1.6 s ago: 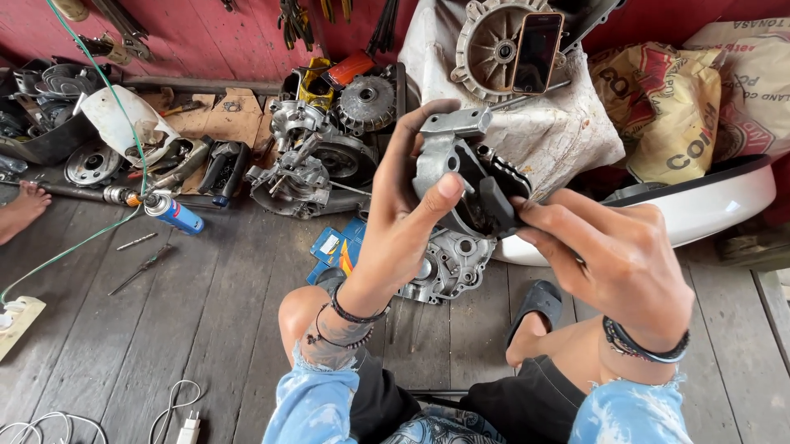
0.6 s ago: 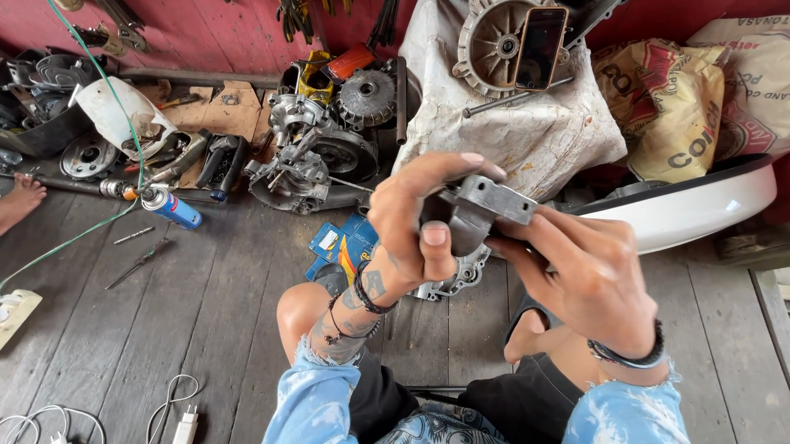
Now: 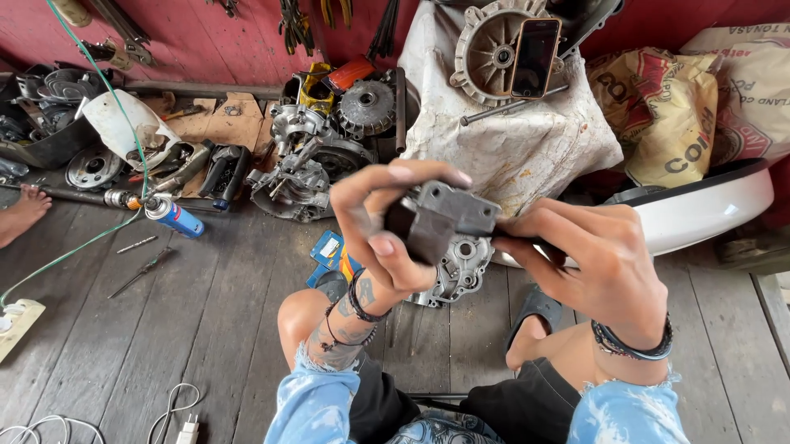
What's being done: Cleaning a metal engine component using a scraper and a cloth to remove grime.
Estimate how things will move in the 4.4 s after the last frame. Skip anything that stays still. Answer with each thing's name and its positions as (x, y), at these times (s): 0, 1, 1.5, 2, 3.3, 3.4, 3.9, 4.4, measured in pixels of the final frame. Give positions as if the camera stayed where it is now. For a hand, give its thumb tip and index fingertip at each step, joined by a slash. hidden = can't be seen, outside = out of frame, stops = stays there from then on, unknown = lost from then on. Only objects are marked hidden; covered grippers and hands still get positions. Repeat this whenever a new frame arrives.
grey metal cylinder head: (442, 220) (412, 206) (400, 195) (411, 182) (432, 227) (435, 229) (445, 235) (453, 232)
long black scraper tool: (509, 232) (491, 229) (495, 221) (475, 240) (479, 230) (479, 226) (494, 233) (506, 223)
left hand: (386, 232)/(402, 183) (335, 207)/(347, 163) (316, 201)/(330, 154) (328, 160)/(354, 135) (420, 191)/(443, 204) (426, 184)/(449, 188) (446, 201)/(456, 197) (451, 202)/(463, 199)
right hand: (499, 237)/(512, 235) (491, 237)/(509, 233) (498, 229)/(513, 225) (479, 248)/(488, 240) (486, 238)/(480, 225) (489, 232)/(480, 222) (494, 234)/(493, 237) (512, 224)/(503, 224)

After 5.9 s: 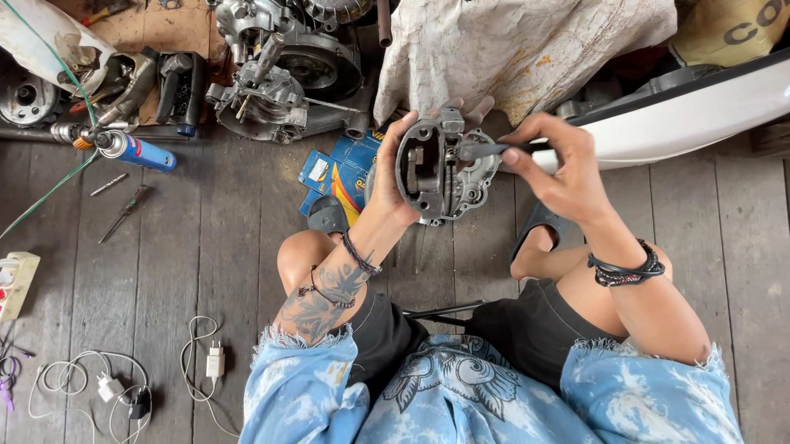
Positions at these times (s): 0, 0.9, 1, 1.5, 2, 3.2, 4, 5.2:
grey metal cylinder head: (430, 165) (431, 157) (435, 161) (451, 177) (440, 177) (443, 163) (455, 158) (437, 154)
long black scraper tool: (509, 149) (511, 169) (510, 141) (517, 151) (506, 147) (491, 153) (501, 152) (477, 175)
left hand: (414, 111)/(465, 98) (412, 112)/(451, 95) (420, 110)/(459, 90) (440, 124)/(479, 106) (432, 120)/(465, 113) (430, 112)/(466, 99) (445, 115)/(472, 97) (429, 108)/(453, 90)
right hand: (505, 152)/(504, 142) (507, 171)/(504, 165) (508, 145)/(511, 139) (515, 153)/(524, 147) (503, 151)/(511, 149) (487, 159)/(497, 155) (503, 155)/(509, 158) (481, 177)/(483, 180)

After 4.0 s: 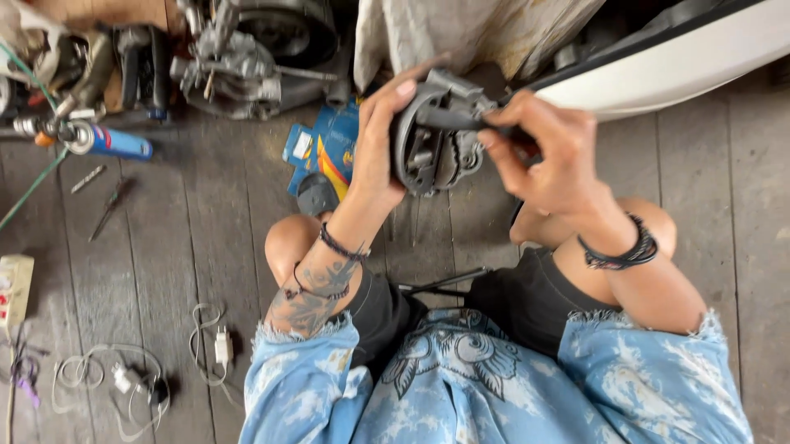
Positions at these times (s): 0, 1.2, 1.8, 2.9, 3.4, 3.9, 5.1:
grey metal cylinder head: (432, 136) (414, 129) (414, 125) (394, 104) (390, 102) (380, 96) (382, 99)
long black scraper tool: (484, 125) (459, 152) (435, 171) (437, 168) (446, 167) (452, 148) (454, 156)
left hand: (416, 87)/(448, 62) (399, 78)/(426, 53) (401, 79)/(426, 54) (371, 59)/(400, 50) (354, 48)/(400, 53) (336, 48)/(378, 48) (355, 67)/(363, 50)
right hand: (486, 128)/(493, 130) (464, 154)/(466, 157) (442, 177)/(447, 183) (444, 176)/(450, 180) (452, 172)/(455, 171) (458, 160)/(450, 151) (457, 172)/(450, 167)

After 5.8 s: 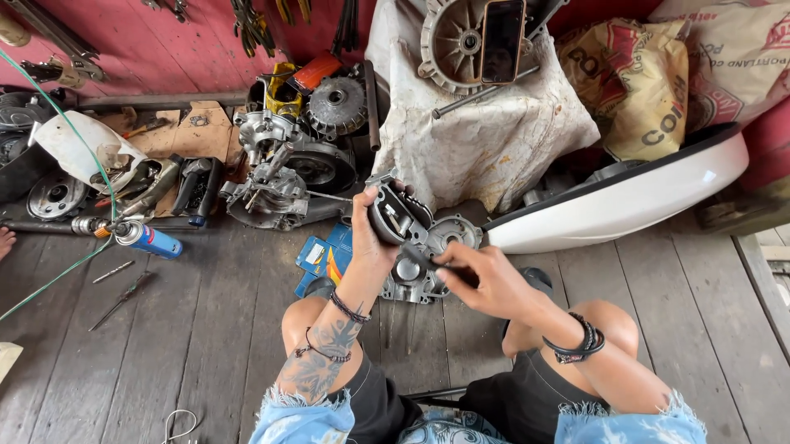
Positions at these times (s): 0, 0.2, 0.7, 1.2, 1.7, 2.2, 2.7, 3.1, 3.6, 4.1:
grey metal cylinder head: (397, 212) (398, 213) (397, 211) (402, 214) (402, 213) (408, 219) (419, 224) (410, 216) (416, 220) (423, 226)
long black scraper tool: (441, 265) (437, 269) (447, 251) (452, 251) (447, 254) (447, 253) (456, 252) (452, 253) (453, 253) (458, 255)
left hand: (378, 188)/(390, 181) (379, 186)/(395, 179) (378, 189)/(389, 177) (384, 193)/(392, 176) (386, 194)/(395, 178) (392, 196)/(403, 182) (405, 204)/(417, 192) (396, 195)/(406, 187) (404, 198)/(415, 183) (416, 202)/(429, 192)
right hand: (443, 272)/(437, 269) (440, 272)/(435, 271) (453, 259)/(447, 256) (453, 262)/(449, 259) (454, 260)/(450, 257) (455, 259)/(451, 257) (459, 256)/(455, 255) stops

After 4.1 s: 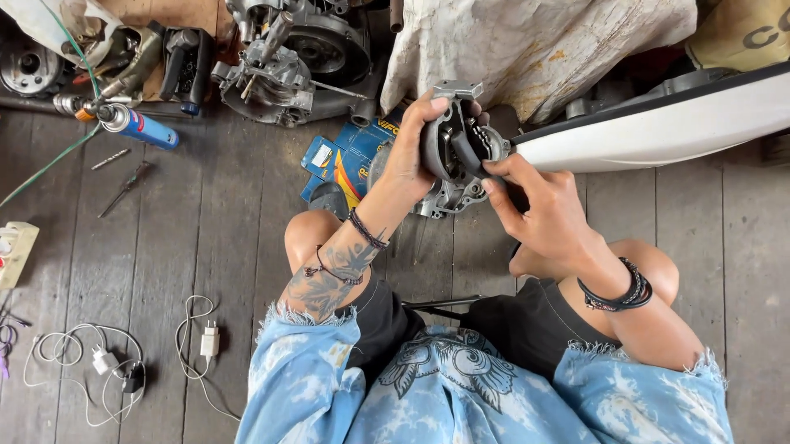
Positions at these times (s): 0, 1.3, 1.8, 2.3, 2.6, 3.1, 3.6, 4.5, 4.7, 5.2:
grey metal cylinder head: (452, 136) (456, 141) (470, 163) (486, 181) (489, 182) (488, 183) (483, 182) stops
long black scraper tool: (491, 176) (478, 193) (559, 139) (558, 171) (583, 147) (597, 145) (557, 165) (560, 164) (589, 147) (584, 159)
left hand: (447, 103)/(464, 91) (453, 93)/(471, 106) (465, 114)/(486, 133) (497, 134)/(518, 136) (497, 133)/(516, 135) (495, 136)/(517, 139) (497, 139)/(518, 142) (499, 147)/(516, 146) (498, 146)/(509, 136) (504, 161)/(508, 152)
right hand: (493, 178)/(491, 178) (476, 196)/(469, 173) (553, 145)/(547, 139) (485, 205)/(510, 183) (512, 175)/(539, 162) (509, 177)/(541, 163) (481, 212)/(502, 191) (484, 205)/(512, 187) (502, 185)/(532, 167) (491, 214)/(518, 191)

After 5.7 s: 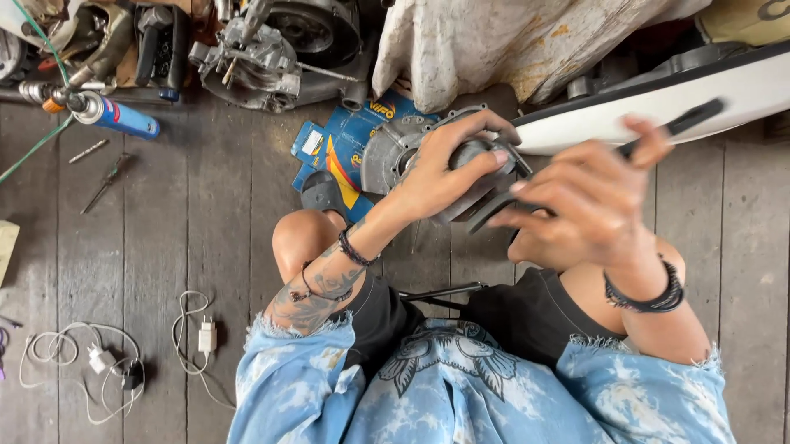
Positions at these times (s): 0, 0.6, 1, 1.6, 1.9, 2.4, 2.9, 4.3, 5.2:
grey metal cylinder head: (481, 175) (476, 151) (478, 143) (447, 128) (446, 127) (440, 130) (439, 127) (475, 147) (475, 158)
long black scraper tool: (592, 164) (594, 136) (521, 180) (500, 182) (506, 164) (505, 163) (553, 157) (557, 153) (640, 110)
left hand: (504, 151)/(514, 145) (474, 122)/(497, 98) (496, 148)/(497, 95) (450, 107)/(453, 60) (454, 112)/(446, 75) (463, 122)/(435, 77) (413, 90)/(439, 57) (508, 166)/(473, 72) (511, 179)/(468, 91)
right hand: (491, 226)/(519, 195) (580, 135)/(600, 125) (504, 178)/(505, 175) (504, 182)/(508, 189) (503, 167)/(506, 165) (498, 166)/(503, 169) (537, 158)/(548, 144) (538, 143)/(550, 147) (620, 101)/(632, 97)

